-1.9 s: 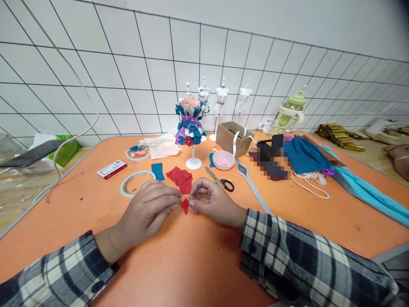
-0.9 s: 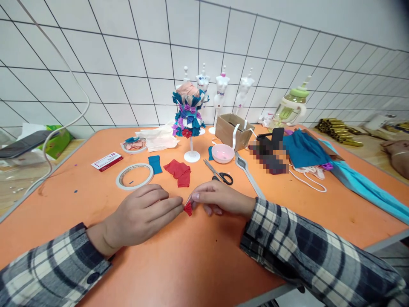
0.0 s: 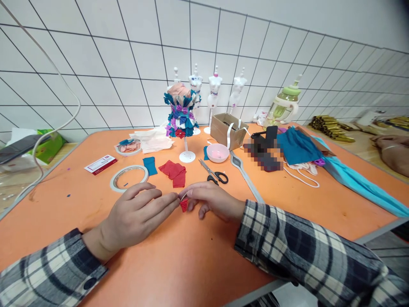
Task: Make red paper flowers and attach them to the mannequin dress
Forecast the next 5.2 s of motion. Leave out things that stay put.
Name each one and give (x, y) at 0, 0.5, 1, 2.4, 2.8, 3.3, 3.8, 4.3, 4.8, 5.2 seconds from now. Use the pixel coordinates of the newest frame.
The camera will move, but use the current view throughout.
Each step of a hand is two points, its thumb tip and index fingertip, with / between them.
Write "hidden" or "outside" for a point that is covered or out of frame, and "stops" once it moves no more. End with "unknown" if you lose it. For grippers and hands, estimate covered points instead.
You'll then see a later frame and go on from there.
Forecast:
small red paper flower: (184, 205) (184, 208) (185, 208) (181, 204) (179, 194) (177, 188) (184, 198) (190, 234) (190, 217) (189, 212)
left hand: (164, 205)/(179, 204) (164, 205)/(179, 205) (165, 207)/(179, 209) (177, 204)/(179, 207) (178, 191)/(178, 196) (175, 188)/(176, 190) (180, 197)/(180, 204) (187, 230)/(185, 240) (180, 217)/(185, 221) (178, 212)/(183, 212)
right hand: (186, 194)/(179, 198) (188, 195)/(189, 198) (189, 197)/(192, 200) (184, 203)/(185, 202) (185, 201)/(186, 202) (181, 195)/(182, 193) (182, 203)/(186, 200) (189, 226)/(188, 227) (187, 194)/(187, 198) (184, 210)/(190, 208)

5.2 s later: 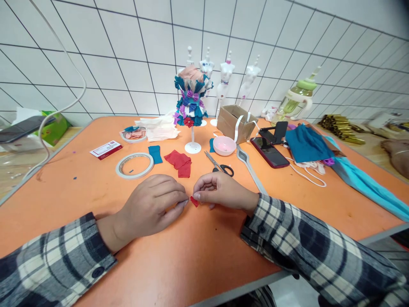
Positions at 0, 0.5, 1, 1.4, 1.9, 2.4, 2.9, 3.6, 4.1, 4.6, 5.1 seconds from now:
small red paper flower: (194, 201) (197, 207) (197, 209) (197, 211) (196, 206) (196, 209) (198, 210) (191, 201) (191, 206) (191, 205) (190, 182)
left hand: (183, 200)/(188, 201) (176, 204)/(194, 208) (179, 207)/(195, 207) (182, 208)/(194, 208) (181, 202)/(191, 202) (182, 203)/(192, 203) (184, 207)/(194, 210) (180, 194)/(192, 194) (186, 200)/(190, 195) (188, 198)/(181, 189) (192, 188)/(187, 189)
right hand: (190, 199)/(195, 198) (196, 185)/(196, 199) (196, 202)/(197, 203) (196, 199)/(196, 201) (196, 205)/(196, 206) (197, 208)/(197, 206) (198, 201)/(198, 205) (195, 195)/(194, 198) (195, 208)/(191, 204) (195, 207)/(194, 206) (191, 187)/(191, 189)

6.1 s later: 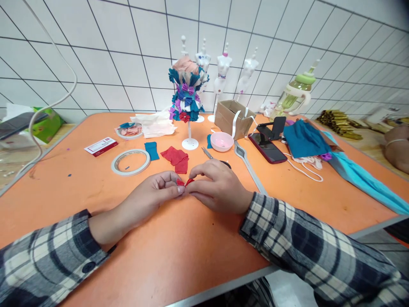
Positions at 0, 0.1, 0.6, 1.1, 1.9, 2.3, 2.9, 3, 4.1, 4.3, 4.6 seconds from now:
left hand: (186, 189)/(183, 189) (188, 190)/(184, 190) (186, 188)/(187, 186) (184, 189)/(188, 183) (189, 190)/(183, 192) (189, 192)/(182, 194) (180, 193)/(182, 195) (181, 192)/(182, 194) (184, 187)/(183, 174) (189, 195)/(188, 174) (184, 186)/(186, 186)

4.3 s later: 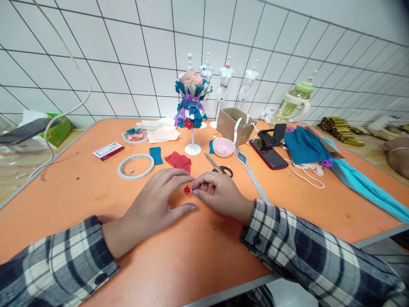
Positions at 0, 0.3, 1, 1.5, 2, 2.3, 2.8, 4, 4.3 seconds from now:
small red paper flower: (187, 189) (190, 191) (186, 192) (184, 183) (184, 179) (179, 178) (160, 163) (177, 177) (177, 177)
black-handled scissors: (218, 168) (218, 168) (218, 168) (213, 163) (211, 164) (213, 169) (206, 170) (193, 194) (193, 194)
left hand: (192, 199)/(191, 179) (187, 190)/(189, 190) (189, 194)/(189, 185) (180, 184)/(181, 189) (181, 180)/(180, 186) (179, 179)/(178, 186) (159, 166)/(162, 172) (176, 180)/(176, 187) (178, 179)/(174, 188)
right hand: (195, 190)/(193, 191) (194, 189)/(192, 189) (194, 192)/(189, 191) (212, 175)/(212, 174) (213, 172)/(212, 166) (217, 174)/(214, 168) (212, 185)/(210, 178) (190, 218)/(189, 199) (191, 217)/(190, 199)

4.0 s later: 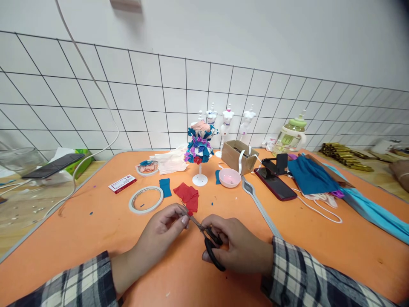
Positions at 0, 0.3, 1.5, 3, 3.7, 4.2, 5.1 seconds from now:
small red paper flower: (190, 213) (190, 213) (189, 207) (209, 223) (197, 221) (179, 202) (186, 215)
black-handled scissors: (206, 234) (207, 233) (217, 209) (220, 202) (222, 209) (224, 210) (210, 236)
left hand: (189, 217)/(188, 225) (191, 216)/(187, 225) (185, 208)/(189, 207) (198, 230)/(203, 214) (194, 223)/(194, 229) (179, 204)/(179, 206) (187, 218)/(185, 218)
right hand: (203, 262)/(201, 237) (203, 260)/(202, 237) (219, 218)/(216, 208) (215, 221)/(211, 223) (223, 216)/(220, 212) (234, 216)/(234, 216) (208, 261)/(205, 239)

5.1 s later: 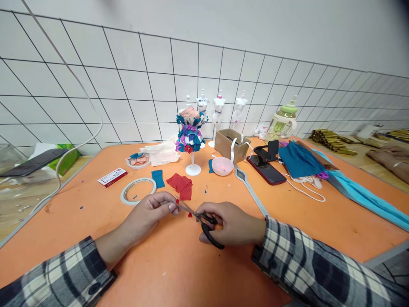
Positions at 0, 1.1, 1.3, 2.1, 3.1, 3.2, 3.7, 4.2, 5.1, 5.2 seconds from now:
small red paper flower: (177, 202) (178, 204) (178, 204) (179, 206) (181, 208) (181, 208) (180, 201) (180, 200) (195, 218) (195, 219)
black-handled scissors: (201, 220) (202, 220) (202, 220) (202, 222) (202, 221) (202, 221) (213, 194) (214, 195) (209, 191) (209, 191)
left hand: (178, 205)/(176, 206) (180, 209)/(176, 214) (180, 209)/(176, 213) (180, 211)/(177, 213) (183, 213)/(176, 217) (183, 212)/(176, 217) (180, 202)/(180, 205) (179, 200)/(183, 204) (194, 227)/(198, 222) (196, 227)/(200, 222)
right hand: (200, 243)/(197, 223) (199, 240)/(197, 229) (199, 240)/(199, 229) (199, 242)/(198, 231) (199, 240)/(202, 232) (200, 240)/(202, 232) (211, 205)/(213, 197) (214, 205)/(214, 195) (203, 214)/(198, 213) (201, 216)/(198, 217)

